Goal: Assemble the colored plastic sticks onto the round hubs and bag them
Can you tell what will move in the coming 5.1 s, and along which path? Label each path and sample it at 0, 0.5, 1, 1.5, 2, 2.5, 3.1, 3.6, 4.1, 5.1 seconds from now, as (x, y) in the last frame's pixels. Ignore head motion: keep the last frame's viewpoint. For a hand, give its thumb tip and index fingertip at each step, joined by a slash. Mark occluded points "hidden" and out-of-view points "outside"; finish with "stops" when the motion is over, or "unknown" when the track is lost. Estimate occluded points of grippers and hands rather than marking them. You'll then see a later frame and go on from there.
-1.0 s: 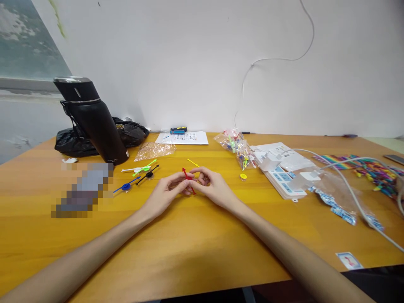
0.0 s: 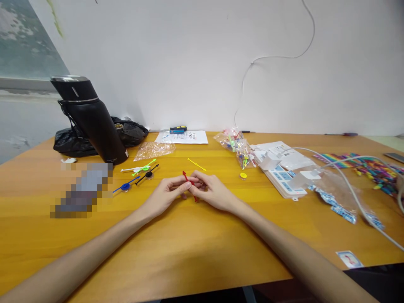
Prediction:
red arrow stick with hub: (188, 182) (185, 176) (184, 163) (181, 166) (161, 153) (165, 171) stops
yellow round hub: (243, 175) (243, 175) (243, 175) (243, 175) (243, 175) (243, 175) (215, 186) (192, 194) (184, 178) (175, 173)
yellow arrow stick: (196, 164) (196, 164) (196, 164) (196, 164) (196, 164) (196, 164) (196, 164) (196, 164) (194, 169) (193, 178)
left hand: (192, 185)/(200, 180) (185, 173)/(191, 170) (183, 171)/(185, 160) (181, 171)/(184, 161) (164, 154)/(168, 152) (169, 173)/(167, 175) (171, 171)/(175, 171) (193, 200)/(196, 194) (189, 182)/(188, 177) (182, 175)/(181, 172)
right hand: (188, 189)/(192, 189) (187, 184)/(186, 188) (188, 180)/(187, 187) (183, 194)/(183, 200) (183, 194)/(183, 200) (185, 192)/(184, 198) (238, 166)/(239, 164) (198, 177)/(195, 178) (207, 170)/(206, 171) (204, 179)/(202, 179)

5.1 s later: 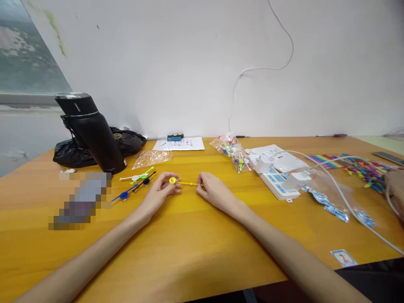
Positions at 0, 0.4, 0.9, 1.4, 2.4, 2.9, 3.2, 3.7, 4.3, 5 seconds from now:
yellow round hub: (172, 180) (173, 184) (176, 187) (182, 184) (184, 186) (185, 186) (185, 186) (187, 189) (176, 181) (197, 164)
yellow arrow stick: (189, 183) (184, 184) (191, 181) (183, 182) (180, 186) (180, 186) (180, 186) (182, 189) (174, 182) (197, 162)
left hand: (179, 182)/(178, 179) (182, 186)/(182, 184) (186, 189)/(185, 187) (184, 187)/(188, 183) (187, 190)/(190, 183) (187, 189)/(190, 184) (187, 189)/(190, 184) (187, 191)/(189, 185) (177, 177)/(172, 179) (178, 178)/(181, 183)
right hand: (200, 185)/(198, 184) (189, 184)/(187, 184) (190, 179)/(191, 181) (187, 187)/(186, 184) (186, 189)/(189, 189) (185, 191)/(188, 188) (185, 191)/(185, 183) (186, 194)/(186, 193) (185, 191)/(185, 198) (194, 175)/(197, 178)

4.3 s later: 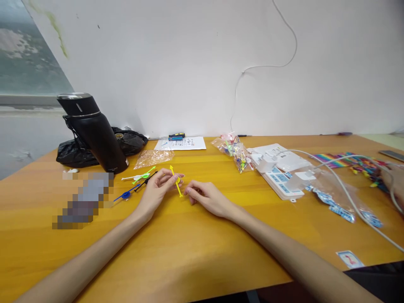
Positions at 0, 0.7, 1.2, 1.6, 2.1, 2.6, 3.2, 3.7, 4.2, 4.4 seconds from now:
yellow round hub: (177, 181) (198, 163) (185, 183) (177, 186) (176, 187) (177, 187) (177, 187) (177, 187) (179, 188) (196, 169)
yellow arrow stick: (176, 182) (199, 162) (185, 182) (177, 185) (177, 188) (185, 190) (179, 187) (179, 187) (177, 189) (194, 169)
clear plastic bag: (154, 157) (154, 157) (154, 157) (154, 157) (154, 157) (154, 157) (154, 157) (163, 153) (165, 169) (168, 174)
left hand: (178, 176)/(174, 179) (179, 178)/(183, 182) (196, 218)/(197, 225) (195, 220)/(198, 228) (168, 172)/(172, 177) (178, 189)/(180, 193) (171, 175)/(174, 175) (166, 161)/(165, 148) (175, 173)/(172, 154) (173, 179)/(172, 160)
right hand: (186, 191)/(186, 198) (196, 175)/(198, 178) (186, 193)/(188, 196) (182, 194)/(186, 196) (215, 166)/(222, 172) (213, 173)/(216, 176) (213, 174)/(216, 176) (205, 178)/(206, 181) (189, 186)/(190, 189) (205, 167)/(206, 172)

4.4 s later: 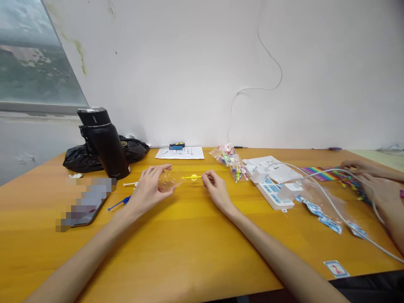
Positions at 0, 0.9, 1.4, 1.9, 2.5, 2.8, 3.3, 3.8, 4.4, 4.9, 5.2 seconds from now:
red arrow stick with hub: (161, 189) (161, 189) (161, 189) (175, 162) (176, 178) hidden hidden hidden hidden hidden hidden
black arrow stick with hub: (148, 187) (148, 187) (148, 187) (148, 187) (148, 187) (148, 187) (148, 187) (145, 191) (169, 186) (174, 180) (185, 157)
clear plastic bag: (168, 181) (182, 195) (189, 206) (186, 202) (173, 187) (175, 189) (193, 209) (192, 207) (188, 205) (187, 204) (182, 197)
left hand: (173, 186)/(173, 168) (182, 199)/(185, 179) (189, 214)/(195, 189) (182, 212)/(188, 190) (183, 190)/(179, 173) (183, 194)/(181, 176) (189, 219)/(199, 197) (189, 216)/(197, 194) (189, 215)/(196, 194) (187, 211)/(195, 190) (185, 201)/(186, 182)
right hand: (203, 176)/(203, 181) (197, 182)/(192, 184) (180, 193)/(175, 190) (184, 157)/(187, 163) (182, 171)/(186, 178) (177, 166)/(177, 176) (163, 187)/(157, 177) (156, 187)/(154, 184) (178, 184)/(175, 184) (170, 177)/(171, 179) (180, 149)/(180, 148)

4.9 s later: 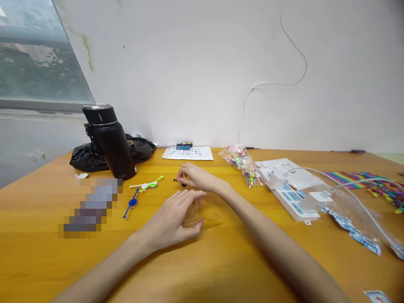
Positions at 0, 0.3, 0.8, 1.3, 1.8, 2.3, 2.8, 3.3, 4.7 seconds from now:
black arrow stick with hub: (183, 183) (197, 160) (188, 166) (178, 201) (178, 203) (179, 205) (179, 207) (176, 202) hidden
white arrow stick with hub: (145, 186) (145, 186) (145, 186) (145, 186) (145, 186) (150, 185) (173, 148) (199, 172) (181, 218)
green arrow stick with hub: (153, 184) (153, 184) (153, 184) (153, 184) (153, 184) (153, 184) (153, 184) (153, 184) (164, 176)
clear plastic bag: (201, 215) (195, 206) (184, 195) (183, 197) (204, 220) (197, 214) (190, 205) (185, 199) (189, 210)
left hand: (199, 221)/(208, 198) (197, 209)/(198, 187) (192, 195)/(184, 177) (191, 196)/(185, 180) (200, 229)/(209, 203) (198, 220)/(203, 197) (196, 208)/(195, 186) (193, 200)/(190, 182) (196, 211)/(197, 190)
right hand: (179, 180)/(180, 183) (192, 151)/(191, 150) (193, 156)/(192, 155) (185, 176)/(178, 181) (166, 185)/(160, 181) (157, 178)/(157, 178) (186, 145)/(185, 143) (207, 163)/(203, 166) (174, 179)/(177, 181)

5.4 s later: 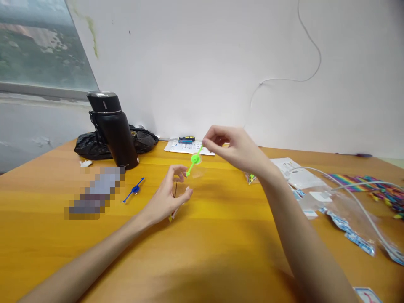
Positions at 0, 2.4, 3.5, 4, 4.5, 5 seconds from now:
red arrow stick with hub: hidden hidden (178, 211) (184, 221) (183, 224) (191, 179)
yellow arrow stick: (172, 218) hidden (175, 216) (168, 233) (168, 236) hidden
black arrow stick with hub: (175, 191) hidden (177, 188) (182, 211) (182, 214) hidden
white arrow stick with hub: (187, 190) hidden hidden (180, 204) (179, 207) (191, 172)
green arrow stick with hub: (196, 159) (188, 190) (186, 188) (184, 195) (185, 198) (198, 166)
blue arrow stick with hub: (136, 189) hidden (175, 191) (175, 196) (176, 198) (199, 171)
clear plastic bag: (184, 189) (189, 185) (182, 192) (182, 203) (184, 205) (197, 165)
left hand: (191, 188)/(188, 172) (190, 189)/(188, 174) (192, 188)/(186, 168) (185, 181)/(193, 170) (184, 178)/(196, 172) (175, 167)/(168, 180)
right hand: (207, 141)/(206, 150) (130, 188)/(127, 198) (183, 167)/(176, 175) (193, 168)/(193, 170) (197, 173)/(201, 173) (205, 148)/(205, 151)

